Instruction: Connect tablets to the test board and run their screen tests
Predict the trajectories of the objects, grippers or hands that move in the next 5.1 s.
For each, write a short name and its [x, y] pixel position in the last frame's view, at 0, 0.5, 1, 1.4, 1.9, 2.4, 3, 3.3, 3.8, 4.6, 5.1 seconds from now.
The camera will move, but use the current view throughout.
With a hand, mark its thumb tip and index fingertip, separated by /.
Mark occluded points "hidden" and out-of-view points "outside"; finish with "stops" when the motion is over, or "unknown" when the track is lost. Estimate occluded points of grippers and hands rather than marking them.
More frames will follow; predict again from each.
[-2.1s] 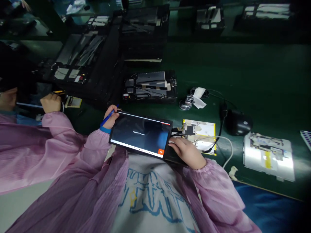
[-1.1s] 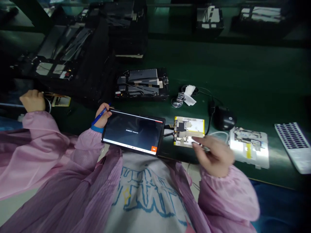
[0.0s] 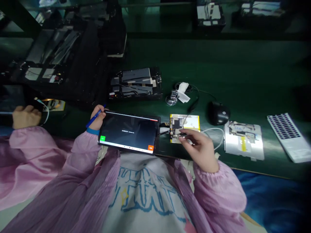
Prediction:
white USB cable: [215, 129] [203, 129] [204, 130] [204, 131] [203, 131] [203, 131] [205, 130] [204, 130] [204, 131] [210, 128] [201, 125]
right hand: [181, 137]/[178, 133] [162, 138]/[161, 138] [159, 136]/[160, 136] [161, 135]/[162, 136] [160, 135]/[162, 135] [160, 134]/[162, 135] [161, 133]/[161, 133] [161, 133]/[161, 134] [161, 137]/[157, 137] [170, 131]/[170, 131] [160, 124]/[158, 107]

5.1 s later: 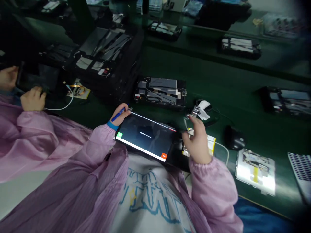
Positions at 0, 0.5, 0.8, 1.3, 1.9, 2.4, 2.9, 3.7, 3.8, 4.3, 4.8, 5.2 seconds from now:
left hand: [131, 111]/[126, 112] [130, 111]/[126, 113] [131, 110]/[127, 113] [131, 109]/[127, 113] [130, 109]/[127, 112] [130, 109]/[126, 112] [130, 107]/[127, 112] [129, 106]/[127, 111] stops
right hand: [182, 133]/[184, 116] [121, 155]/[117, 142] [151, 158]/[152, 147] [150, 160]/[155, 145] [154, 158]/[169, 147] [154, 156]/[168, 146] [155, 157]/[167, 146] [161, 157]/[172, 145] [161, 156]/[172, 145] [163, 156]/[173, 144] [168, 156]/[178, 145] [194, 142]/[202, 134]

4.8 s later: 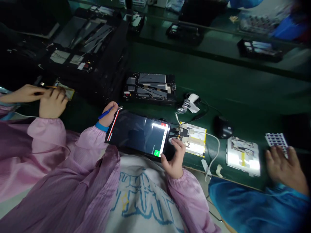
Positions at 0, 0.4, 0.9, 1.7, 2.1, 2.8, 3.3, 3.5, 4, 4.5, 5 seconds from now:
black tablet screen assembly: [138, 134] [138, 134] [138, 134] [137, 134] [137, 135] [137, 135] [137, 135] [137, 134] [137, 134] [141, 141] [140, 132]
blue pen: [107, 112] [106, 112] [106, 113] [105, 112] [105, 113] [105, 113] [104, 113] [105, 113] [107, 113] [106, 128] [105, 144]
right hand: [163, 153]/[172, 140] [187, 136]/[194, 128] [188, 138]/[189, 128] [184, 136]/[176, 132] [184, 137]/[180, 136] [184, 137]/[178, 134] [184, 137]/[183, 135] [183, 138]/[182, 139] [183, 138]/[181, 139] [175, 149]/[171, 143] [165, 138]/[164, 128]

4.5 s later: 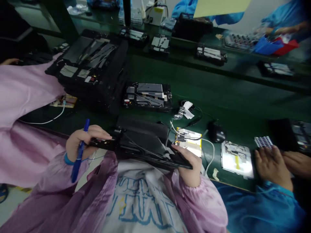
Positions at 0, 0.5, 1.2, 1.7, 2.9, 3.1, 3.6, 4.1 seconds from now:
black tablet screen assembly: [141, 146] [139, 139] [141, 133] [141, 133] [137, 137] [137, 136] [187, 71] [156, 73]
blue pen: [108, 134] [107, 151] [131, 145] [144, 144] [105, 132] [98, 130] [112, 123] [114, 123]
right hand: [173, 153]/[169, 148] [164, 144]/[163, 134] [157, 146]/[152, 147] [179, 117]/[177, 116] [160, 144]/[165, 135] [160, 144]/[164, 132] [208, 80]/[216, 75] [165, 82]/[165, 86]

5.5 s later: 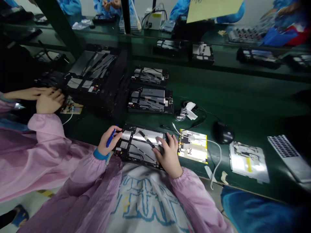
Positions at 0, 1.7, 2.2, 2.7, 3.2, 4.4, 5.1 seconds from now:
black tablet screen assembly: [141, 145] [150, 143] [145, 144] [153, 134] stops
blue pen: [111, 137] [98, 150] [114, 139] [183, 145] [183, 145] [181, 139] [180, 140]
left hand: [122, 134]/[121, 132] [115, 137]/[111, 133] [124, 132]/[116, 131] [186, 144]/[185, 142] [202, 150]/[192, 145] [184, 138]/[182, 137] [184, 137]/[183, 138]
right hand: [155, 148]/[157, 140] [181, 148]/[171, 144] [188, 144]/[183, 140] [198, 139]/[191, 140] [197, 148]/[191, 146] [184, 147]/[185, 141] [184, 147]/[185, 140]

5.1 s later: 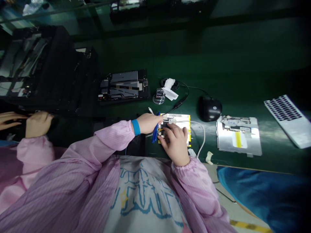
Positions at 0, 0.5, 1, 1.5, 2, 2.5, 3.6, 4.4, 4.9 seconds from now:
black tablet screen assembly: [118, 131] [118, 131] [118, 131] [118, 131] [118, 131] [118, 131] [118, 131] [121, 138] [114, 141]
blue pen: [155, 129] [157, 128] [158, 128] [158, 128] [155, 136] [153, 139] [157, 139] [90, 130] [78, 125]
left hand: [159, 126]/[158, 126] [161, 125]/[160, 125] [159, 126]/[159, 127] [161, 125]/[159, 125] [162, 132]/[159, 134] [155, 134]/[156, 136] [156, 133]/[158, 133] [95, 126]/[89, 127] [89, 119]/[86, 123]
right hand: [159, 136]/[162, 128] [160, 136]/[160, 128] [160, 136]/[159, 127] [161, 135]/[160, 128] [163, 135]/[164, 136] [172, 136]/[169, 137] [168, 141]/[162, 132] [162, 132]/[168, 121] [146, 145]/[148, 132]

